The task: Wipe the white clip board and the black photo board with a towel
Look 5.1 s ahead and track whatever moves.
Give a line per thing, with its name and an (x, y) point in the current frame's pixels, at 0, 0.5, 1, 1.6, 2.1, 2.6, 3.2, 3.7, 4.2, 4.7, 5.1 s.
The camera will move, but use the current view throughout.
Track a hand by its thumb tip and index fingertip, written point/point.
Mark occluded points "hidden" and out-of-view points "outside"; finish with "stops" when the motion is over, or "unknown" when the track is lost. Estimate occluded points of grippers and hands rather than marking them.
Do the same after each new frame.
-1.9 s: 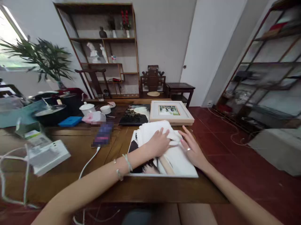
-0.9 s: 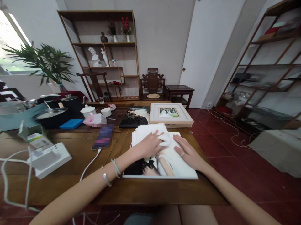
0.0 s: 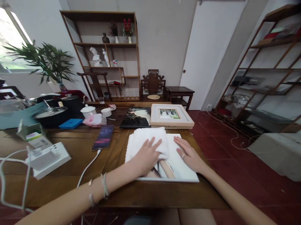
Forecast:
white towel: (148, 146) (143, 157) (133, 164) (139, 139) (165, 162) (127, 149) (111, 153) (96, 150) (99, 149) (96, 148) (96, 147)
white wedding photo board with yellow stand: (161, 157) (161, 157) (161, 157) (161, 157) (161, 157) (161, 157) (161, 157) (161, 157) (167, 165) (174, 166) (181, 137)
left hand: (159, 160)/(160, 157) (151, 173)/(156, 171) (141, 181)/(144, 184) (148, 149)/(154, 148) (179, 181)/(178, 181) (130, 163)/(132, 167) (120, 158)/(115, 154) (114, 156)/(101, 152) (114, 157)/(105, 153) stops
right hand: (178, 149)/(172, 140) (177, 149)/(173, 140) (177, 150)/(172, 140) (176, 150)/(173, 139) (188, 139)/(180, 133) (178, 146)/(175, 138) (145, 183)/(148, 154) (152, 175)/(138, 168) (159, 185)/(154, 186) (172, 182)/(153, 176) (204, 133)/(209, 122)

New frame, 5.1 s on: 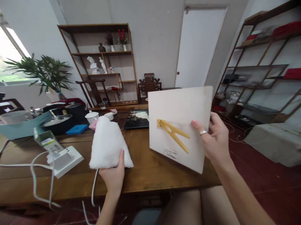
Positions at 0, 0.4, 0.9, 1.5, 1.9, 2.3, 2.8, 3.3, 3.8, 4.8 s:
white towel: (109, 144) (136, 147) (145, 163) (135, 159) (133, 159) (132, 158) (132, 157) (131, 156) (131, 134) (140, 158)
white wedding photo board with yellow stand: (179, 128) (180, 144) (173, 148) (165, 150) (163, 149) (161, 149) stops
left hand: (123, 151)/(115, 151) (140, 168)/(145, 153) (151, 177)/(160, 174) (136, 176)/(147, 172) (130, 176)/(146, 173) (132, 174)/(143, 175) (132, 173)/(141, 176) (133, 170)/(141, 171) (123, 152)/(135, 138) (148, 169)/(154, 167)
right hand: (195, 122)/(198, 114) (191, 147)/(196, 143) (185, 154)/(190, 146) (192, 156)/(192, 168) (189, 155)/(195, 167) (187, 159)/(198, 168) (187, 162)/(200, 167) (183, 146)/(189, 150) (170, 143)/(167, 136) (170, 143)/(167, 136)

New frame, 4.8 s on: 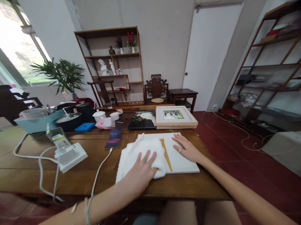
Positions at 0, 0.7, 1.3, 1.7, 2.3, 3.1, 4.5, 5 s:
white towel: (142, 159) (141, 146) (141, 135) (138, 157) (139, 135) (146, 143) (167, 171) (165, 139)
left hand: (149, 172)/(156, 170) (147, 163)/(155, 160) (149, 146)/(153, 144) (144, 176)/(151, 175) (147, 145)/(152, 141) (158, 150)/(161, 146) (184, 189)/(181, 186) (176, 150)/(178, 146)

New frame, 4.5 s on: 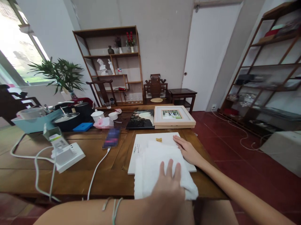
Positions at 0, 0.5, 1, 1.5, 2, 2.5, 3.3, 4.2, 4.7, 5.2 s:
white towel: (164, 171) (163, 139) (162, 162) (158, 155) (154, 139) (160, 171) (137, 146) (137, 157) (137, 146) (138, 136)
left hand: (181, 189)/(178, 186) (174, 150)/(175, 146) (176, 179)/(178, 173) (173, 171)/(175, 167) (165, 150)/(169, 147) (174, 192)/(173, 187) (147, 159)/(151, 157) (142, 168)/(147, 169) (145, 161)/(148, 157) (142, 142)/(144, 141)
right hand: (177, 145)/(171, 138) (184, 135)/(180, 130) (175, 144)/(171, 138) (178, 146)/(171, 138) stops

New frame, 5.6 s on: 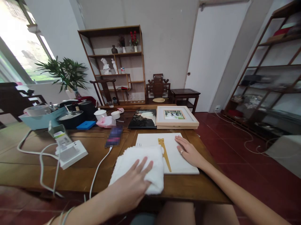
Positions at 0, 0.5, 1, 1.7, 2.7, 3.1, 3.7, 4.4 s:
white towel: (139, 167) (140, 136) (138, 169) (152, 157) (153, 142) (158, 160) (162, 160) (172, 158)
left hand: (144, 190)/(147, 187) (148, 146)/(151, 144) (144, 195)/(150, 192) (165, 177)/(169, 172) (164, 152)/(169, 150) (170, 180)/(172, 174) (175, 179)/(176, 172) (185, 177)/(185, 172)
right hand: (178, 147)/(173, 139) (178, 147)/(173, 139) (178, 147)/(173, 139) (178, 147)/(174, 139) (178, 146)/(174, 139) (178, 146)/(174, 139) (179, 146)/(173, 139) (186, 137)/(179, 132)

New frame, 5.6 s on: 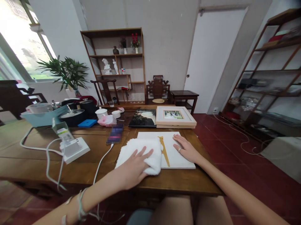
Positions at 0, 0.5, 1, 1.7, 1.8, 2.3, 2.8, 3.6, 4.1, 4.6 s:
white towel: (141, 155) (141, 137) (141, 153) (148, 160) (147, 152) (152, 152) (148, 136) (161, 146) (161, 158) (161, 137)
left hand: (145, 173)/(151, 172) (150, 145)/(151, 144) (146, 169)/(151, 168) (159, 181)/(166, 175) (159, 169)/(165, 166) (166, 164)/(169, 161) (164, 143)/(164, 141) (174, 158)/(173, 155) (175, 176)/(173, 171) (178, 149)/(177, 145)

